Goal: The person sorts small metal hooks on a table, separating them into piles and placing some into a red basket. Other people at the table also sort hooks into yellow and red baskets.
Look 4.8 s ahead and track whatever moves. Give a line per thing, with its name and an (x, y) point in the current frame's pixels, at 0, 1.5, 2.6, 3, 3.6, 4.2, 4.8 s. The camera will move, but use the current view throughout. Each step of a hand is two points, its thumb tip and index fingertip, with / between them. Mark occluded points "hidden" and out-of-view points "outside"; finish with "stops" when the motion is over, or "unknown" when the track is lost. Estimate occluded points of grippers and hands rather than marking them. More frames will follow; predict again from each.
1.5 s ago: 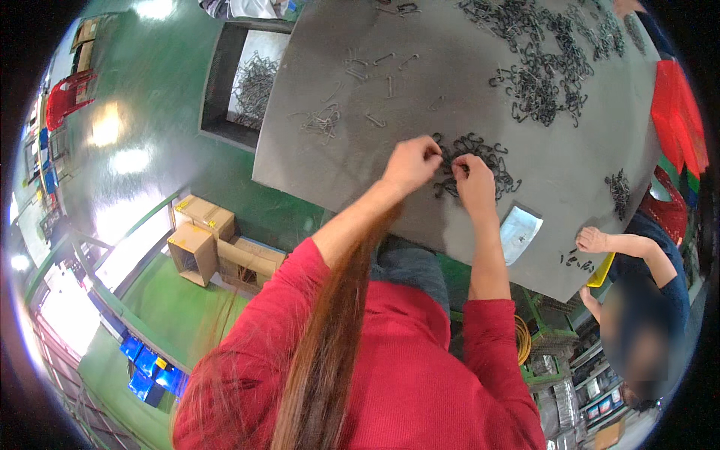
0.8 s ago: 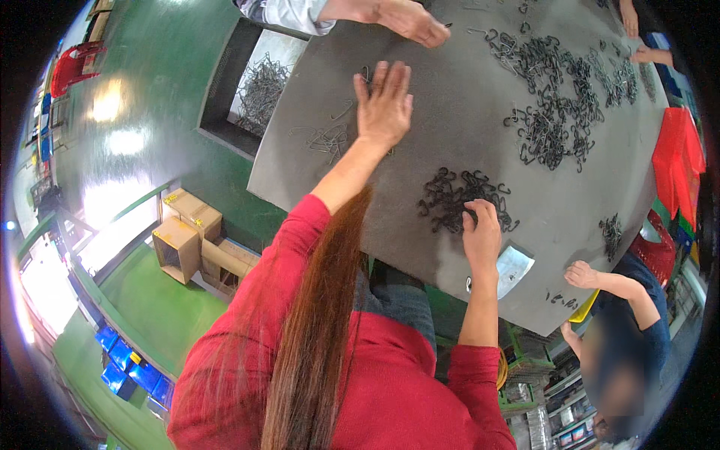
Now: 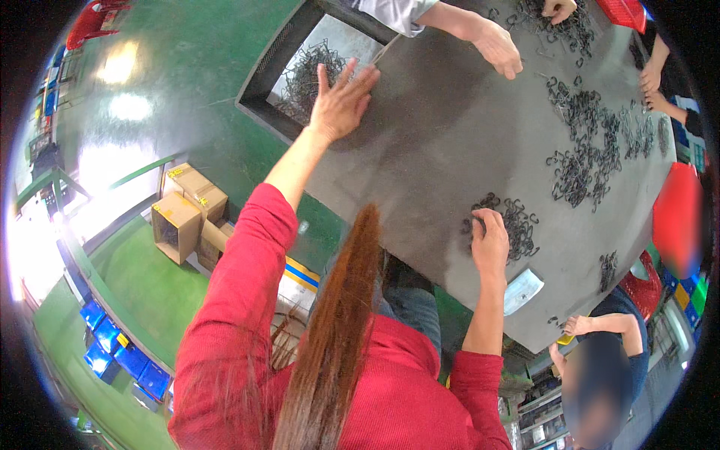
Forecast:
light blue face mask: (522, 290) (523, 307) (558, 305) stops
pile of black S-hooks: (504, 227) (544, 274) stops
bunch of mixed black and silver hooks: (576, 178) (576, 178) (556, 161) (487, 160) (508, 170) (476, 156) (476, 156)
left hand: (367, 99)/(376, 74) (511, 276)/(545, 256) (508, 176)/(520, 155) (460, 146)/(463, 132) (482, 171)/(494, 162) (446, 134)/(459, 129) (523, 186)/(523, 181)
right hand: (476, 223)/(477, 214) (500, 292)/(530, 306) (552, 164)/(567, 159) (523, 170)/(528, 160) (559, 179)/(566, 167) (527, 185)/(530, 176) (542, 157)/(551, 142)

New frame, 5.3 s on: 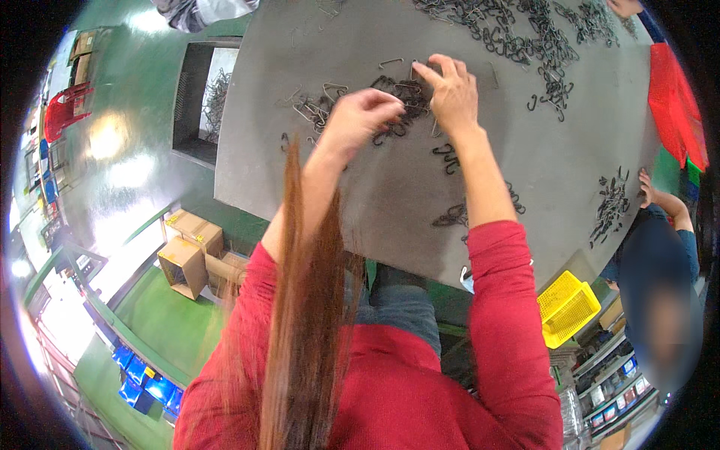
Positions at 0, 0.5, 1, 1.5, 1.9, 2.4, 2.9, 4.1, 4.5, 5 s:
bunch of mixed black and silver hooks: (366, 103) (379, 105) (341, 111) (370, 109) (345, 111) (331, 107) (329, 108) (353, 115) stops
left hand: (395, 106)/(396, 103) (371, 79)/(367, 75) (408, 102)/(404, 95) (370, 90)/(368, 81) (411, 118)/(413, 106) (388, 96)/(387, 76) (384, 115)/(394, 99) (437, 124)/(431, 118) (428, 145)/(431, 136) (359, 141)/(359, 129)
right hand: (440, 83)/(420, 64) (421, 90)/(421, 78) (445, 127)/(450, 111) (435, 119)/(442, 116) (446, 109)/(448, 102) (414, 87)/(413, 72) (427, 113)/(421, 93) (454, 118)/(453, 97) (460, 130)/(463, 108) (419, 126)/(420, 98)

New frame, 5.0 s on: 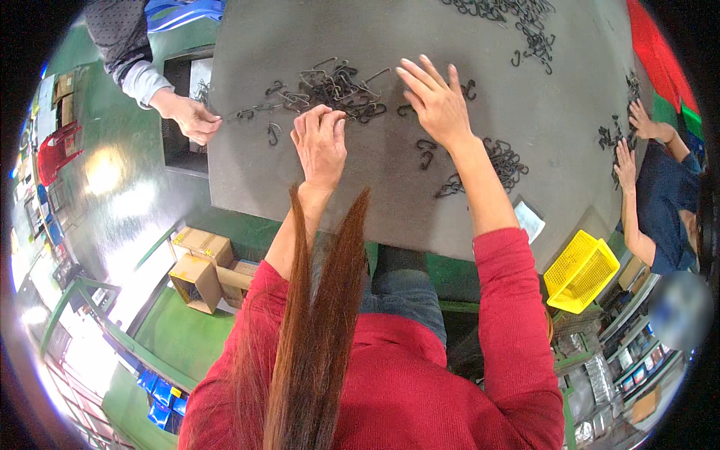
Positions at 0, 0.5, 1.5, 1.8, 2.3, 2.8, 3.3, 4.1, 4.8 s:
bunch of mixed black and silver hooks: (335, 92) (313, 96) (309, 99) (309, 99) (309, 99) (314, 89) (326, 87) (321, 92) (321, 92)
left hand: (346, 123)/(344, 111) (371, 95)/(374, 76) (414, 111)/(420, 92) (379, 110)/(377, 81) (257, 129)/(246, 111) (257, 112)/(254, 106) (323, 93)/(316, 69) (250, 84)/(259, 80) (263, 123)/(258, 122)
right hand: (405, 99)/(401, 70) (392, 126)/(401, 90) (449, 102)/(467, 80) (416, 132)/(428, 102) (448, 123)/(463, 99) (330, 62)/(328, 53) (390, 70)/(390, 62) (368, 80)/(382, 74) (367, 124)/(374, 119)

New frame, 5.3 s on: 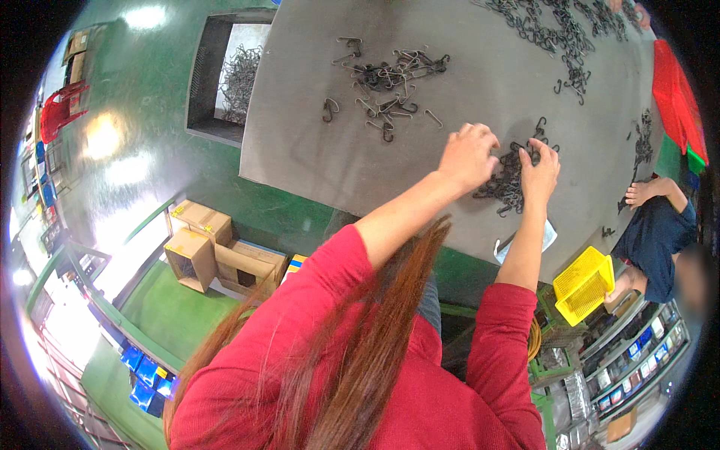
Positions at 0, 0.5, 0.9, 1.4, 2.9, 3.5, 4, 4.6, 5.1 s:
left hand: (489, 157)/(487, 146) (367, 96)/(363, 94) (329, 97)/(327, 84) (340, 116)/(328, 114) (480, 132)/(482, 116) (380, 66)/(385, 67) (363, 54)/(354, 40) (351, 56)/(355, 57) (375, 73)/(369, 69)
right hand: (521, 149)/(529, 140) (409, 111)/(418, 99) (403, 118)/(401, 106) (394, 123)/(394, 118) (525, 170)/(533, 162) (436, 66)/(436, 66) (398, 39)/(411, 38) (408, 61)/(411, 51) (471, 79)/(467, 81)

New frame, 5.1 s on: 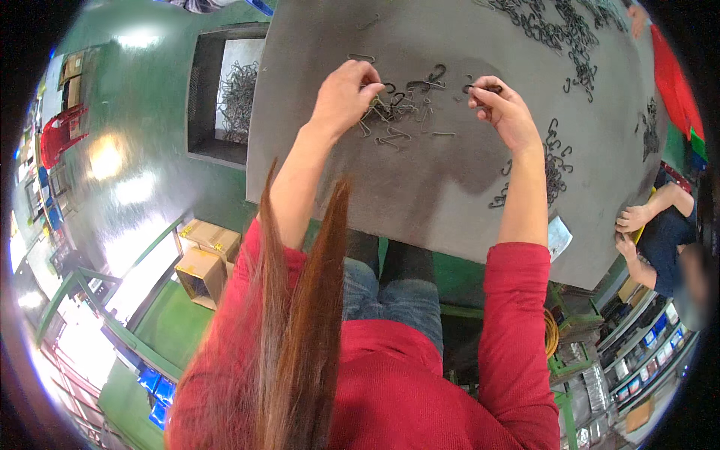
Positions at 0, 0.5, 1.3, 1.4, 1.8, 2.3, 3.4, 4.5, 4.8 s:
left hand: (380, 86)/(373, 81) (417, 85)/(410, 72) (507, 146)/(508, 122) (446, 119)/(443, 92) (346, 87)/(346, 83) (364, 67)/(361, 57) (354, 98)/(348, 88) (331, 94)/(330, 96) (303, 106)/(307, 104)
right hand: (481, 87)/(477, 88) (441, 69)/(440, 56) (547, 169)/(554, 155) (505, 139)/(509, 121) (392, 73)/(391, 68) (442, 74)/(439, 66) (408, 94)/(413, 92) (412, 104)/(414, 105) (394, 98)/(403, 99)

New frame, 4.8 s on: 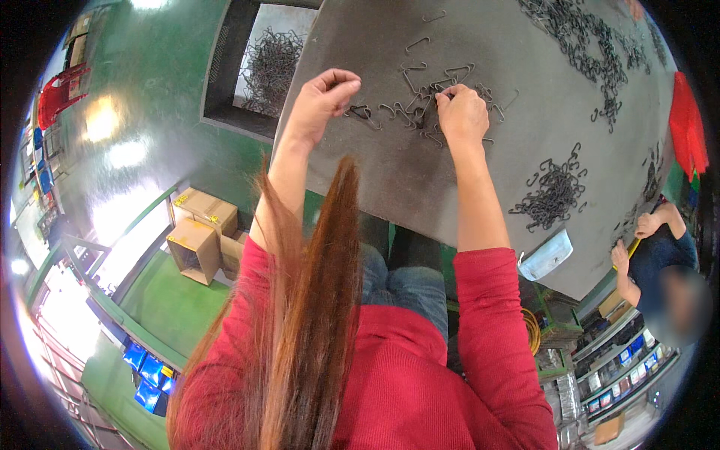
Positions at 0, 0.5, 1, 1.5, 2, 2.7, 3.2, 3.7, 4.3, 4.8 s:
bunch of mixed black and silver hooks: (430, 103) (430, 103) (430, 103) (430, 103) (430, 103) (465, 97) (413, 37) (267, 67) hidden hidden
left hand: (354, 86)/(356, 85) (355, 117)/(346, 113) (445, 142)/(438, 139) (483, 158)/(489, 149) (338, 149)/(322, 130) (493, 152)/(476, 97) (437, 31)/(425, 4) (282, 46)/(263, 32) (294, 63)/(294, 31) (468, 100)/(479, 71)
right hand: (439, 95)/(447, 97) (460, 127)/(464, 128) (498, 159)/(496, 162) (518, 156)/(518, 151) (411, 116)/(421, 112) (513, 142)/(518, 143) (556, 192)/(558, 197) (554, 195)/(557, 198) (556, 190)/(562, 186) (596, 87)/(610, 83)

